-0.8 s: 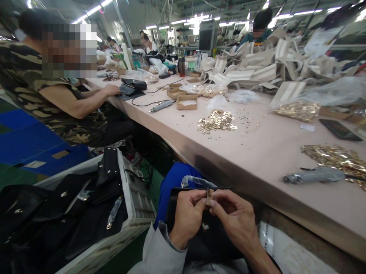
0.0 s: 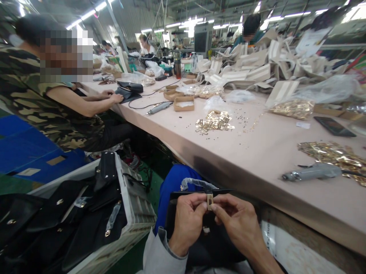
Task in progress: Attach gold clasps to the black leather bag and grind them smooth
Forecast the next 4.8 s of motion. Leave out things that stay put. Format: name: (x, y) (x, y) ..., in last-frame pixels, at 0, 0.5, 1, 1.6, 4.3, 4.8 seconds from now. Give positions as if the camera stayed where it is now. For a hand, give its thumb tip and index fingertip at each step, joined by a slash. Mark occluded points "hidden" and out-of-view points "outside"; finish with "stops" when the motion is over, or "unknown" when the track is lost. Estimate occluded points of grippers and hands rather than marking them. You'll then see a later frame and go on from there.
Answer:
gold clasp: (210, 202) (210, 201) (211, 213) (207, 219) hidden hidden
left hand: (210, 205)/(215, 198) (210, 202)/(213, 201) (213, 203)/(213, 210) (213, 205)/(209, 214) unknown
right hand: (211, 205)/(212, 204) (210, 204)/(213, 209) (210, 199)/(212, 211) (208, 207)/(210, 219) unknown

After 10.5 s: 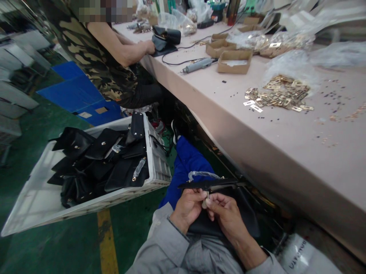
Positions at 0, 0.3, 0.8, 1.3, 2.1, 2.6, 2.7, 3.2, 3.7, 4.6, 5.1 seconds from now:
black leather handbag: (217, 211) (217, 208) (214, 207) (208, 208) (206, 217) (206, 220) (205, 220) (204, 219) (204, 221) (206, 220) (209, 219)
gold clasp: (206, 197) (208, 199) (204, 198) (200, 182) (201, 188) (202, 189) (201, 189) (200, 190) (199, 188) (201, 192) (204, 191)
left hand: (209, 193)/(202, 194) (213, 194)/(206, 195) (208, 192)/(204, 196) (198, 182)/(198, 185) (202, 192)/(203, 193) (203, 194)/(204, 196) (201, 190)/(203, 192) (200, 187)/(200, 191) (197, 190)/(202, 192) (198, 195)/(200, 197) (201, 194)/(203, 198)
right hand: (206, 201)/(206, 204) (208, 201)/(209, 207) (209, 203)/(202, 195) (205, 182)/(202, 184) (205, 187)/(200, 187) (206, 190)/(206, 192) (207, 190)/(207, 192) (204, 191)/(205, 193) (205, 190)/(206, 192) (204, 193)/(204, 193) (207, 193)/(206, 191)

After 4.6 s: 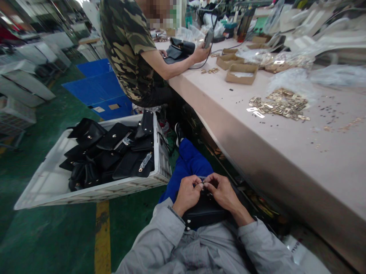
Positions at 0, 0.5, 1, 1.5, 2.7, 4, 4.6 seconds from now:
left hand: (200, 186)/(202, 188) (203, 185)/(205, 189) (202, 189)/(202, 186) (203, 190)/(201, 182) (205, 191)/(204, 185) (205, 192)/(202, 182) (204, 184)/(205, 188)
right hand: (206, 184)/(206, 185) (209, 185)/(208, 184) (206, 182)/(206, 181) (207, 175)/(205, 179) (209, 187)/(207, 185) (204, 180)/(206, 186) (215, 174)/(218, 176)

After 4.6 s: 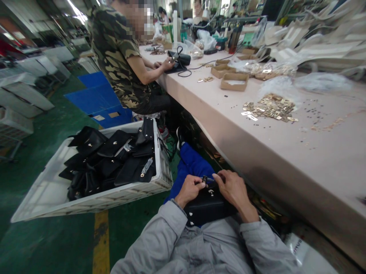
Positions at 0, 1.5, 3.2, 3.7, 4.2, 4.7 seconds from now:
black leather handbag: (210, 204) (211, 207) hidden hidden hidden (204, 216)
gold clasp: (205, 181) (202, 194) hidden hidden hidden (197, 187)
gold slotted backing plate: hidden hidden hidden hidden (235, 119) (201, 176)
left hand: (205, 185)/(207, 189) (208, 197)/(199, 202) unknown
right hand: (216, 174)/(219, 176) (201, 181)/(206, 191) (260, 119)/(261, 120) (258, 122)/(255, 123) (235, 120)/(234, 121) (202, 176)/(202, 169)

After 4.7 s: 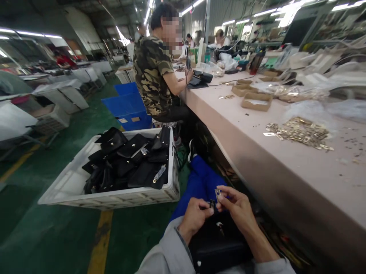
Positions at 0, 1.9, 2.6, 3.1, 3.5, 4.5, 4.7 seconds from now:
black leather handbag: (219, 242) (219, 243) (226, 238) (227, 237) (224, 237) stops
gold clasp: (212, 206) (210, 206) (215, 208) (219, 206) (220, 207) stops
gold slotted backing plate: (218, 195) (211, 202) (215, 205) (220, 202) (221, 205) (220, 207) (221, 208)
right hand: (219, 195)/(218, 186) (212, 200)/(212, 199) (218, 207)/(215, 206) (219, 202)/(217, 201) (222, 203)/(218, 199) (222, 204)/(218, 203) (222, 205)/(219, 204)

